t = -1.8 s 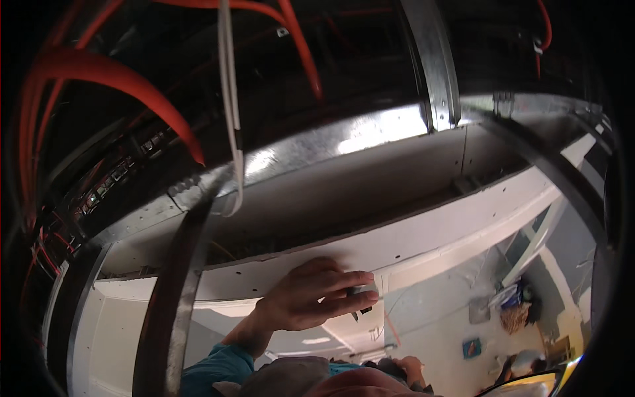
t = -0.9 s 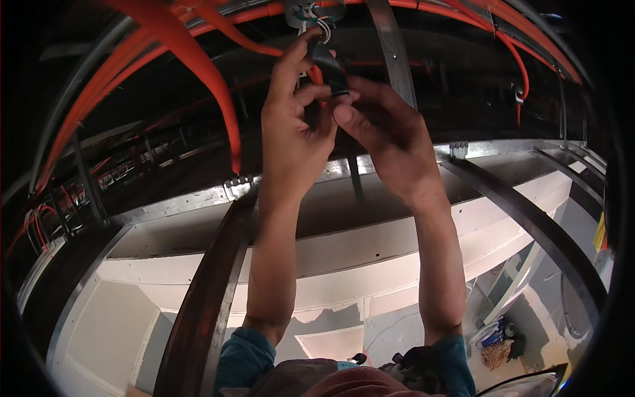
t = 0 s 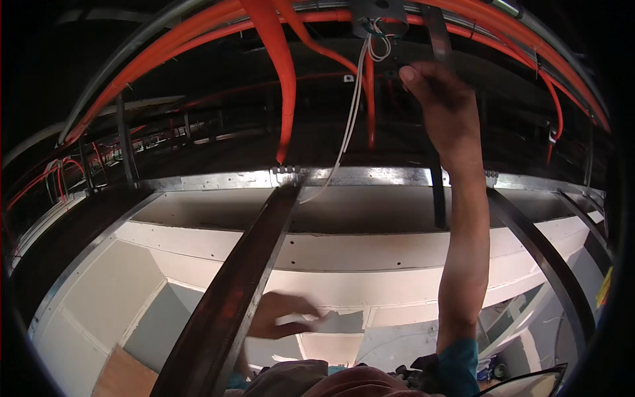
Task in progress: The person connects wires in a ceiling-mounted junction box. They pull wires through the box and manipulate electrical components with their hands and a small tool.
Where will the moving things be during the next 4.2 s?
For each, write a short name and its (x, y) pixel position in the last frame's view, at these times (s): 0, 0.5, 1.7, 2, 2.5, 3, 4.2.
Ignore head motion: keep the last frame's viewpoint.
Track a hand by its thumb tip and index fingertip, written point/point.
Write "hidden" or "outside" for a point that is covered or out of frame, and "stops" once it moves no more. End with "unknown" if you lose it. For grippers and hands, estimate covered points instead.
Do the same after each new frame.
black electrical tape strip: (399, 67) (404, 68) (388, 44) (389, 45) (387, 49) (384, 48) (390, 36)
left hand: (312, 335)/(326, 317) (264, 154)/(283, 94) (387, 26)/(384, 26) (389, 28)/(388, 27) (388, 30)/(386, 17) (386, 36)/(387, 31) (391, 38)/(390, 30)
right hand: (402, 71)/(403, 72) (404, 74)/(408, 74) (389, 54)/(394, 61) (389, 54)/(390, 61) (384, 56)/(384, 62) (385, 56)/(385, 63) (388, 39)/(393, 54)

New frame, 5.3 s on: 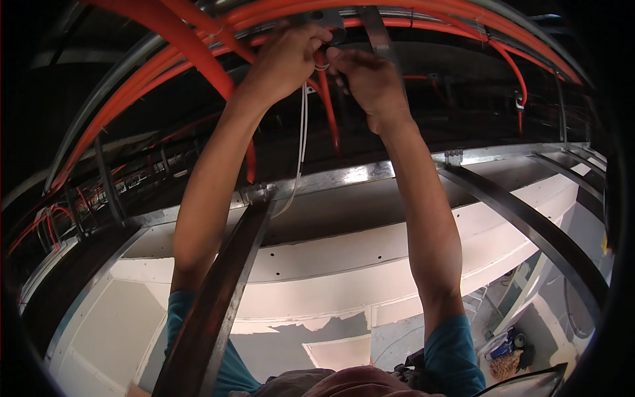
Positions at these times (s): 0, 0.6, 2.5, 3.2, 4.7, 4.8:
looped white and green wire bundle: (321, 57) (324, 55) (322, 49) (322, 40) (322, 56) (323, 56)
left hand: (312, 41)/(324, 33) (323, 40)/(329, 34) (319, 54)/(323, 48) (323, 44)/(321, 24) (329, 43)/(321, 46) (331, 44)/(321, 53)
right hand: (328, 52)/(326, 62) (328, 49)/(332, 55) (336, 65)/(338, 74) (333, 48)/(342, 43) (333, 55)/(332, 66) (334, 60)/(334, 70)

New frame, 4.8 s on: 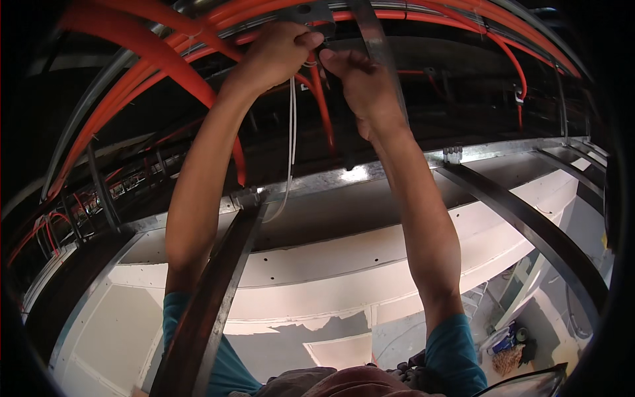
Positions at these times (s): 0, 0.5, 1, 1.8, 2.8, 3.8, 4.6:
black electrical tape strip: (321, 49) (316, 32) (321, 29) (322, 45) (308, 19) (312, 44) (313, 33)
looped white and green wire bundle: (312, 52) (306, 51) (311, 45) (309, 52) hidden (302, 51) (307, 39)
left hand: (319, 39)/(309, 48) (309, 26)/(309, 21) (311, 26)/(307, 12) (316, 36)/(309, 42) (311, 27)/(298, 15) (304, 29)/(312, 25) (307, 27)/(309, 21)
right hand: (322, 55)/(322, 65) (311, 45)/(309, 51) (315, 45)/(334, 44) (318, 50)/(316, 64) (307, 40)/(309, 43) (312, 50)/(309, 63) (312, 48)/(304, 52)

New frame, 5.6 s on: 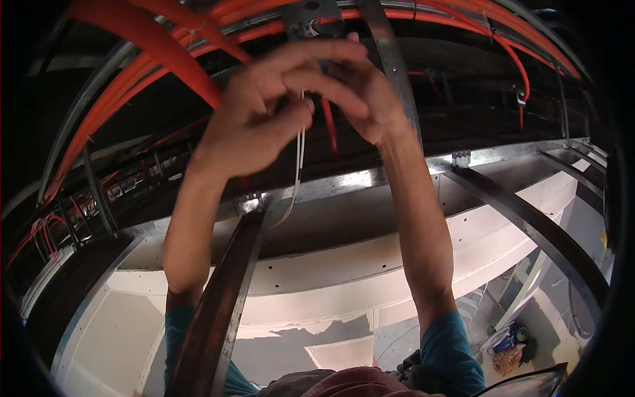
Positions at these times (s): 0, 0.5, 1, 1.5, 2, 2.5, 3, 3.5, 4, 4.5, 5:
black electrical tape strip: (335, 66) (320, 53) (317, 41) (327, 29) (311, 18) (318, 49) (314, 68) (318, 44) (320, 41) (319, 48) (313, 64)
looped white and green wire bundle: (312, 29) (325, 47) (319, 38) (317, 43) (315, 49) (326, 46) (321, 43) (316, 33) (317, 38) (316, 35) (323, 47)
left hand: (317, 84)/(346, 43) (324, 31)/(311, 49) (316, 26)/(317, 27) (321, 23)/(306, 17) (319, 23)/(306, 6) (314, 36)/(306, 29) (328, 41)/(321, 53) (310, 39)/(315, 19) (318, 33)/(307, 11) (328, 103)/(334, 80) (330, 44)/(321, 57)
right hand: (355, 36)/(322, 51) (317, 62)/(313, 74) (314, 50)/(310, 55) (318, 43)/(329, 46) (332, 60)/(339, 58) (311, 55)/(309, 65) (314, 73)/(309, 83) (317, 55)/(313, 57) (317, 56)/(335, 53) (320, 53)/(313, 64) (311, 71)/(308, 81)

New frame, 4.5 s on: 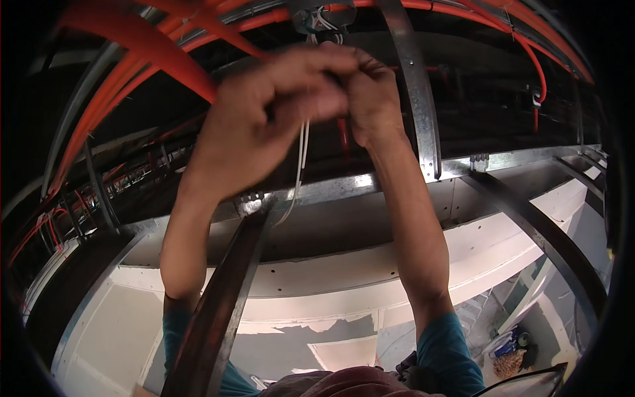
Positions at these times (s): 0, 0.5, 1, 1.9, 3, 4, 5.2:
black electrical tape strip: (327, 38) (321, 55) (329, 35) (342, 47) hidden (330, 28) (325, 62)
looped white and green wire bundle: (323, 24) (333, 37) (320, 21) (323, 23) hidden (324, 42) (328, 29)
left hand: (337, 99)/(343, 73) (340, 33)/(330, 48) (317, 39)/(336, 25) (307, 53)/(306, 48) (336, 31)/(330, 42) (322, 34)/(325, 22) (331, 35)/(330, 43)
right hand: (328, 44)/(321, 56) (319, 63)/(316, 74) (327, 40)/(326, 44) (342, 38)/(335, 43) (324, 55)/(320, 68) (335, 42)/(349, 39) (325, 71)/(328, 80)

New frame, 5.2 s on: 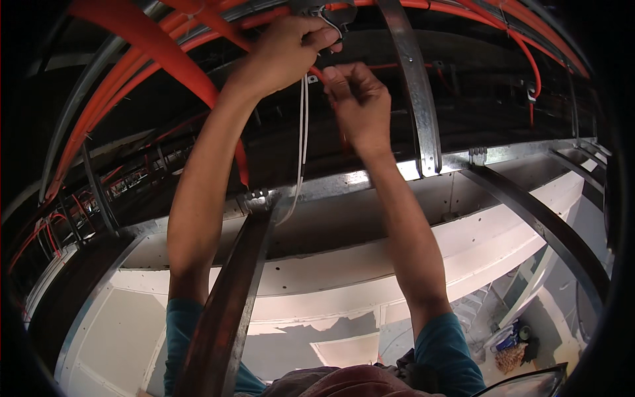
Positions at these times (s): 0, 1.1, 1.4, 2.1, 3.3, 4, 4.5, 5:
black electrical tape strip: (326, 60) (330, 37) (331, 41) (336, 42) hidden (334, 59) (329, 28) (332, 38)
looped white and green wire bundle: (329, 28) (321, 23) (334, 30) (326, 23) (329, 25) (332, 30) (321, 26) (317, 18)
left hand: (333, 33)/(331, 41) (313, 52)/(321, 17) (320, 29)/(328, 21) (328, 42)/(332, 37) (317, 38)/(330, 20) (332, 30)/(328, 45) (333, 40)/(328, 19) (323, 41)/(325, 28)
right hand: (327, 69)/(329, 78) (353, 26)/(333, 44) (323, 49)/(319, 63) (335, 48)/(335, 55) (345, 38)/(334, 50) (339, 71)/(339, 81) (334, 38)/(337, 38) (350, 30)/(341, 46)

